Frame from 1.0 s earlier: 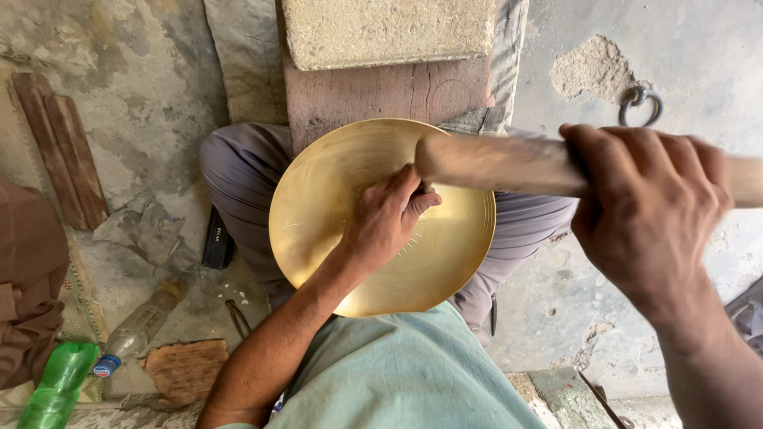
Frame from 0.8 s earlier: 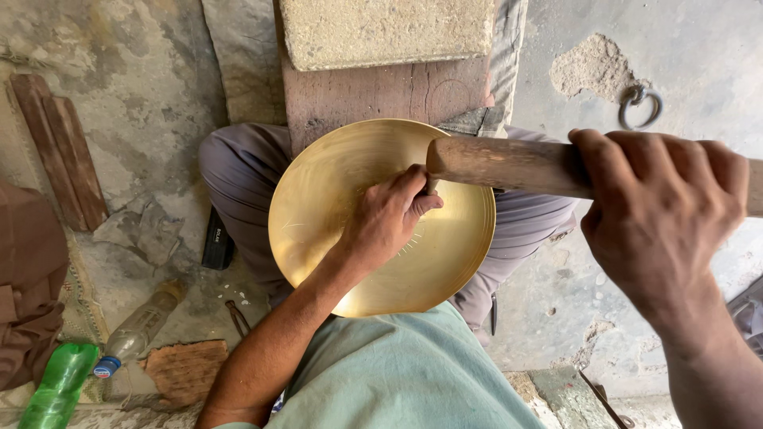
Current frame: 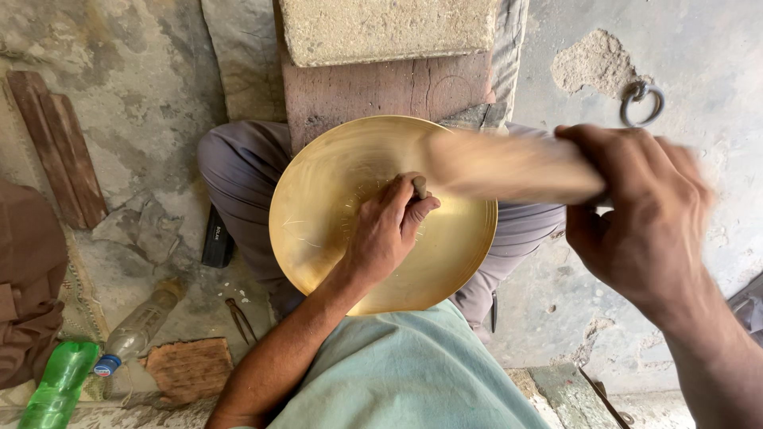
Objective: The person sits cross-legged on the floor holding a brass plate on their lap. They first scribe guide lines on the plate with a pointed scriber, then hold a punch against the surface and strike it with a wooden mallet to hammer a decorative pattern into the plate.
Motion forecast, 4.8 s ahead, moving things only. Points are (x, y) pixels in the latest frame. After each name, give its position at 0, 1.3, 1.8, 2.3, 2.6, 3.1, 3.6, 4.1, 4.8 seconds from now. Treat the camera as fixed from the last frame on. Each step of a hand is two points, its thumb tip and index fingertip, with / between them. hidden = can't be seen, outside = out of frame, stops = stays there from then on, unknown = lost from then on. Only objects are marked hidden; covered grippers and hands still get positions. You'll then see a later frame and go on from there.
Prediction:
wooden mallet stick: (566, 170) (583, 191) (590, 172) (583, 203) (584, 205) (593, 207) (581, 217) (573, 205) (570, 237)
small metal punch: (418, 189) (429, 198) (440, 199) (448, 205) (437, 213) (441, 211) (449, 215) (434, 216) (444, 226)
left hand: (436, 201)/(421, 188) (442, 213)/(429, 199) (449, 218)/(441, 195) (445, 221)/(445, 204) (443, 224)/(441, 205) (447, 228)/(442, 207) (438, 225)/(450, 211) (441, 233)/(436, 211) (437, 236)/(448, 218)
right hand: (570, 163)/(581, 129) (586, 179)/(582, 160) (589, 195)/(596, 165) (582, 195)/(594, 181) (579, 198)/(583, 172) (583, 199)/(589, 177) (569, 214)/(584, 196) (571, 207)/(590, 184) (566, 229)/(575, 213)

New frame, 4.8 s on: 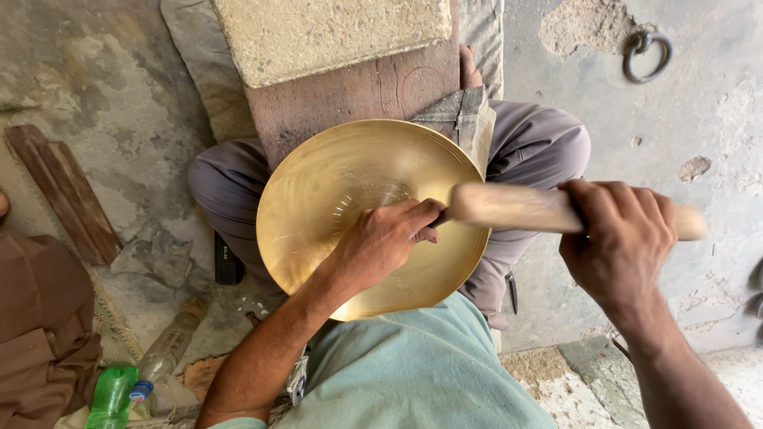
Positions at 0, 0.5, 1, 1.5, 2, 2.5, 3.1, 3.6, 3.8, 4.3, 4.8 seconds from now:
wooden mallet stick: (572, 212) (549, 243) (533, 178) (531, 158) (533, 158) (494, 146) (539, 138) (562, 146) (579, 154) (569, 165) (562, 162)
small metal punch: (438, 219) (388, 225) (319, 264) (379, 186) (386, 191) (383, 190) (402, 182) (417, 179) (414, 186) (407, 196) (399, 201)
left hand: (432, 230)/(441, 210) (411, 228)/(405, 219) (344, 268)/(336, 258) (401, 198)/(387, 184) (408, 194)/(396, 189) (410, 197)/(394, 197) (420, 193)/(406, 178) (429, 196)/(416, 177) (429, 195)/(416, 175) (424, 198)/(412, 181) (421, 203)/(408, 197)
right hand: (567, 204)/(574, 186) (541, 245)/(556, 221) (485, 214)/(510, 203) (498, 214)/(532, 168) (546, 168)/(555, 109) (515, 161)/(518, 98) (558, 121)/(547, 93) (582, 136)/(578, 100) (577, 141)/(572, 110) (577, 147)/(557, 119) (560, 137)/(544, 112)

